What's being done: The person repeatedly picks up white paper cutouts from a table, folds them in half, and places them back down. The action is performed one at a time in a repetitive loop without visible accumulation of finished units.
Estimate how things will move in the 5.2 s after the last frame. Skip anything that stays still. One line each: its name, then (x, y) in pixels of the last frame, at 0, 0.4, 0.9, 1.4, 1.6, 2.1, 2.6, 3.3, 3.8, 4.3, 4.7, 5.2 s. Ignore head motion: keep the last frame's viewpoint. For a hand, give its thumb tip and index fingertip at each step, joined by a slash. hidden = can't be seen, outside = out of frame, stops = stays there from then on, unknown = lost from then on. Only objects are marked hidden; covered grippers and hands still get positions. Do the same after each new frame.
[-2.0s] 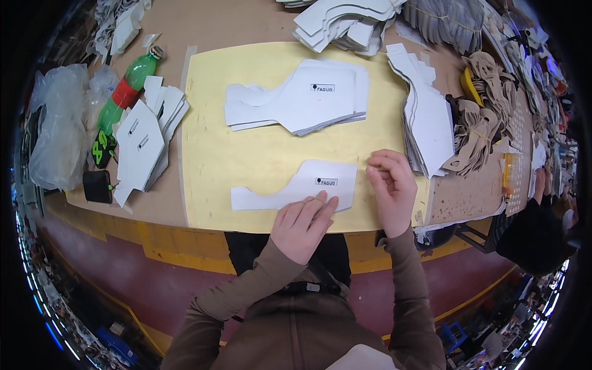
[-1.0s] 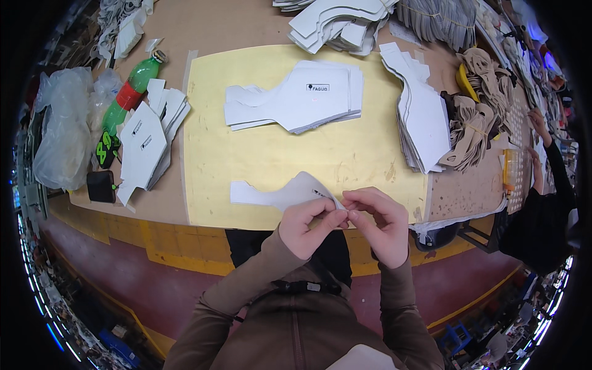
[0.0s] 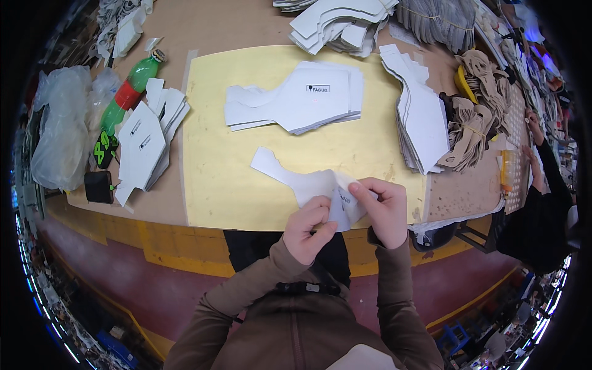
white shoe-upper cutout with slot: (313, 188) (319, 184) (317, 185) (316, 185) (314, 185) (314, 185) (315, 185) (315, 185) (315, 183) (318, 187) (316, 208) (308, 199)
small white FAGUO label: (344, 198) (345, 188) (342, 190) (339, 191) (338, 191) (339, 192) (339, 192) (340, 190) (339, 190) (337, 209) (337, 206) (345, 200)
left hand: (335, 228)/(327, 228) (337, 223)/(346, 203) (327, 226)/(344, 205) (331, 223)/(341, 196) (333, 221)/(339, 192) (332, 221)/(339, 192) (326, 225)/(340, 201) (324, 224)/(342, 200) (335, 229)/(334, 200) (332, 226)/(329, 210) (294, 239)/(302, 219) (265, 214)/(264, 193)
right hand: (351, 188)/(346, 188) (363, 185)/(357, 177) (362, 184)/(357, 177) (355, 188)/(354, 181) (355, 184)/(355, 182) (354, 184)/(356, 183) (354, 185)/(355, 182) (380, 173)/(380, 170) (362, 201)/(366, 185) (341, 209)/(338, 197) (349, 207)/(337, 200) (358, 206)/(347, 202)

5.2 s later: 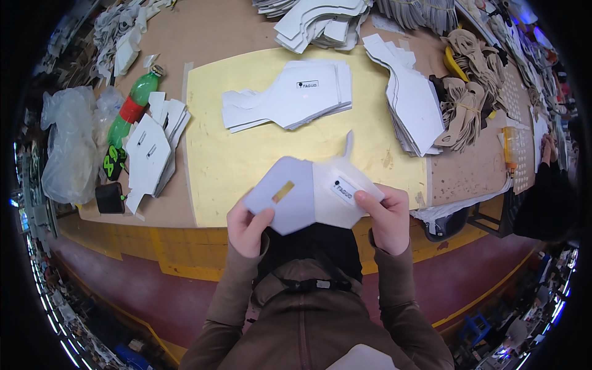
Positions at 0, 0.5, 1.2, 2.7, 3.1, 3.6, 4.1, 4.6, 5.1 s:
white shoe-upper cutout with slot: (310, 192) (311, 179) (313, 180) (332, 208) (345, 198) (401, 251) (344, 250) (307, 256) (319, 253)
small white FAGUO label: (345, 190) (323, 189) (322, 193) (235, 172) (208, 178) (252, 173) (258, 173) (254, 174) (259, 174)
left hand: (269, 209)/(267, 190) (323, 216)/(321, 202) (311, 214)/(315, 204) (216, 185)/(218, 181) (201, 194)/(202, 188) (249, 186)/(250, 175) (256, 189)/(257, 174) (245, 187)/(239, 168) (244, 179)/(236, 171)
right hand: (358, 194)/(347, 191) (336, 216)/(326, 213) (331, 219)/(326, 215) (343, 231)/(345, 204) (328, 237)/(318, 225) (460, 224)/(457, 212) (392, 212)/(388, 201) (349, 226)/(352, 211) (362, 226)/(366, 210)

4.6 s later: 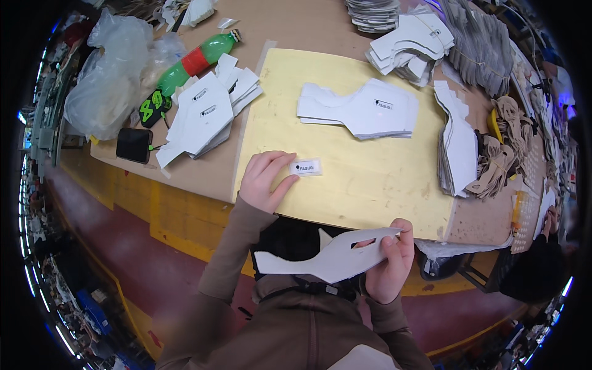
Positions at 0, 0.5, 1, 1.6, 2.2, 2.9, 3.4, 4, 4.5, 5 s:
white shoe-upper cutout with slot: (339, 257) (349, 257) (325, 271) (331, 275) (316, 252) (338, 211) stops
small white FAGUO label: (305, 167) (307, 169) (353, 192) stops
left hand: (293, 177)/(293, 157) (291, 170)/(286, 160) (340, 192)/(336, 186) (344, 223)/(355, 192) (309, 258)/(308, 208) (335, 201)/(331, 186) stops
right hand: (386, 239)/(390, 226) (394, 242)/(399, 229) (362, 266)/(374, 255) (365, 266)/(372, 256) (343, 242)/(357, 233) (372, 208)/(372, 200) stops

